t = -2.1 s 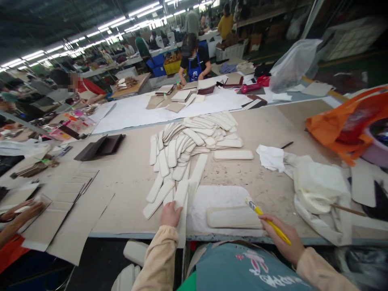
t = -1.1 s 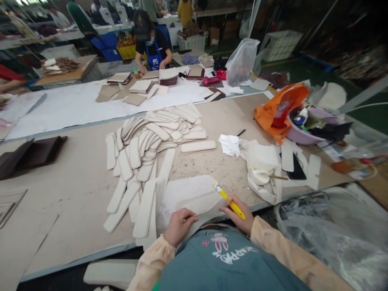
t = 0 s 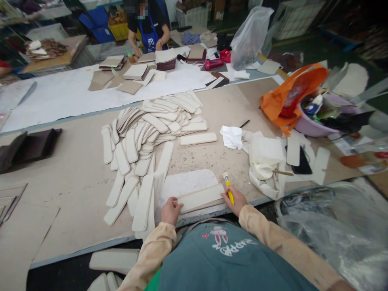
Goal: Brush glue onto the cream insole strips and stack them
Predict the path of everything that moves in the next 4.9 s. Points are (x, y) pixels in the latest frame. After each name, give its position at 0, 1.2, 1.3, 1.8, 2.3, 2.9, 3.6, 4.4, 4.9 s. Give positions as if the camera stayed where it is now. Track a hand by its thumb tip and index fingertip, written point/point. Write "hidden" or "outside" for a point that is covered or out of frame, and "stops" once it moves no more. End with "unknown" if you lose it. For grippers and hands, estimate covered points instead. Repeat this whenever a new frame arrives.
yellow-handled glue brush: (229, 191) (228, 185) (227, 183) (227, 155) (248, 132) (273, 126) (305, 127) (291, 135) (271, 133)
thin cream insole strip: (201, 198) (200, 198) (200, 198) (200, 192) (217, 186) (241, 180) (265, 179) (251, 171) (226, 169)
beige insole base strip: hidden hidden hidden (202, 194) (227, 191) (260, 184) (295, 184) (277, 172) (236, 168)
left hand: (180, 204)/(177, 200) (180, 203)/(178, 198) (180, 203)/(178, 196) (203, 189)/(203, 188) (210, 187)/(229, 196) (249, 206)/(251, 203) (269, 198)/(282, 206) (269, 198)/(258, 194) (218, 184)/(215, 187)
right hand: (224, 194)/(226, 195) (223, 192)/(226, 188) (222, 192)/(225, 187) (215, 170)/(224, 160) (234, 144)/(243, 135) (262, 139)/(267, 131) (293, 136)/(296, 129) (282, 145)/(286, 138) (260, 139)/(267, 136)

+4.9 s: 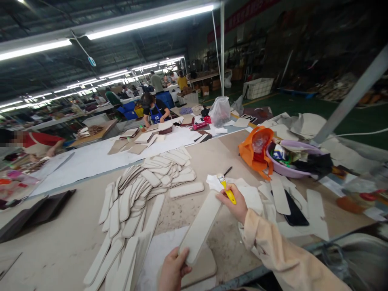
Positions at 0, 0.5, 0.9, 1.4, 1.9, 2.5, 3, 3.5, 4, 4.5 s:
yellow-handled glue brush: (227, 190) (208, 185) (204, 179) (203, 204) (224, 253) (248, 264) (247, 270) (211, 230) (202, 231) (184, 248)
thin cream insole strip: (201, 228) (187, 198) (188, 188) stops
beige insole base strip: (201, 228) (185, 196) (186, 187) hidden hidden hidden hidden hidden hidden hidden
beige insole base strip: (199, 267) (199, 267) (199, 267) (199, 267) (192, 269) (191, 258) (188, 240) (184, 247) (182, 247) (181, 247)
left hand: (189, 248)/(191, 252) (171, 199)/(170, 203) (174, 188)/(171, 188) (166, 245)/(162, 231) outside/(187, 255) (184, 279)/(185, 249) (184, 261)/(181, 234) (157, 270)/(158, 261) (162, 278)/(156, 258) (166, 274)/(159, 248)
right hand: (218, 196)/(226, 192) (203, 189)/(207, 188) (198, 182)/(203, 181) (198, 209)/(201, 206) (225, 268)/(223, 262) (249, 280)/(249, 276) (248, 283)/(247, 281) (209, 242)/(209, 236) (199, 241)/(200, 237) (184, 251)/(186, 251)

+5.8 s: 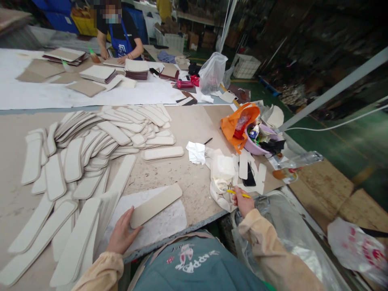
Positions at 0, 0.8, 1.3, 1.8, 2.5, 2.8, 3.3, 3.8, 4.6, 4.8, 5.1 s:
yellow-handled glue brush: (238, 193) (191, 205) (152, 215) (139, 217) (178, 192) (181, 191) (142, 218) (167, 207) (163, 208) (167, 206) (183, 197)
left hand: (140, 224)/(134, 206) (138, 228)/(129, 207) (138, 229)/(126, 208) (138, 228)/(125, 208) (138, 227)/(126, 208) stops

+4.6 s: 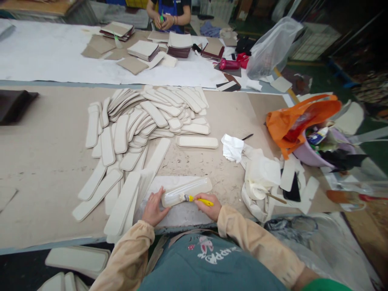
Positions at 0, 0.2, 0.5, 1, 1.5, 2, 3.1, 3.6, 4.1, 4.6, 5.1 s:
yellow-handled glue brush: (196, 200) (200, 198) (217, 193) (180, 202) (179, 199) (210, 190) (226, 195) (216, 196) (217, 200) (216, 200) (215, 187)
thin cream insole strip: hidden hidden hidden hidden hidden hidden (124, 205) (126, 195) (125, 207) (194, 222) (188, 200)
left hand: (169, 206)/(163, 187) (169, 206)/(163, 187) (168, 206)/(162, 187) (169, 207)/(163, 188) (169, 206)/(163, 187) (168, 205)/(163, 187) (167, 209)/(162, 190) (119, 208)/(116, 201) (108, 210)/(110, 205) (187, 230)/(186, 230) (167, 206)/(162, 205)
right hand: (197, 202)/(194, 202) (199, 200)/(196, 201) (215, 193)/(212, 194) (179, 206)/(176, 204) (178, 202)/(176, 202) (209, 191)/(207, 191) (222, 198)/(220, 193) (214, 203)/(211, 195) (215, 206)/(211, 197) (210, 212)/(216, 208) (210, 194)/(213, 194)

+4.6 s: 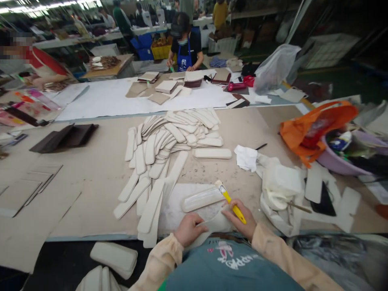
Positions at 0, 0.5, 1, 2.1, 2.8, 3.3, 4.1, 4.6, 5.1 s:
yellow-handled glue brush: (231, 202) (230, 192) (224, 184) (225, 189) (230, 183) (227, 163) (259, 158) (283, 162) (288, 164)
beige insole base strip: (204, 199) (204, 199) hidden hidden hidden (211, 184) (244, 201) (268, 211) (273, 212)
thin cream insole strip: (212, 221) (206, 204) (203, 198) (202, 198) (203, 198) (211, 184) (244, 201) (267, 211) (271, 211)
left hand: (206, 230)/(205, 230) (187, 209)/(183, 208) (186, 202)/(182, 200) (187, 200)/(184, 198) (187, 201)/(183, 197) (207, 190)/(208, 187) (242, 206)/(245, 201) (275, 236)/(269, 220) (272, 231)/(272, 224)
right hand: (226, 213)/(232, 210) (226, 198)/(229, 198) (220, 188)/(222, 188) (223, 196)/(222, 194) (226, 191)/(227, 188) (221, 175)/(228, 169) (249, 163)/(257, 159) (271, 168)/(277, 164) (278, 172)/(282, 166)

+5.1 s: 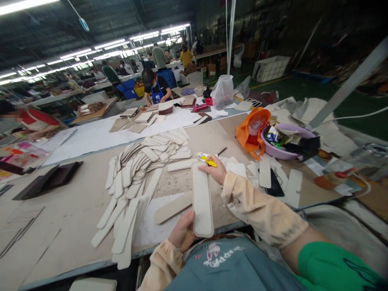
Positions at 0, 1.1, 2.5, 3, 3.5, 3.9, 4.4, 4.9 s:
yellow-handled glue brush: (208, 161) (199, 163) hidden hidden (176, 207) (173, 213) (161, 214) (163, 210)
beige insole base strip: (202, 200) (179, 177) outside outside hidden hidden hidden hidden
thin cream insole strip: (202, 200) (186, 181) outside outside outside stops
left hand: (196, 214)/(205, 210) (165, 183)/(165, 187) outside outside (98, 257)/(88, 250) (158, 230)/(152, 211) (160, 226)/(156, 211) (159, 223)/(157, 211)
right hand: (200, 168)/(207, 163) (193, 167)/(199, 166) unknown

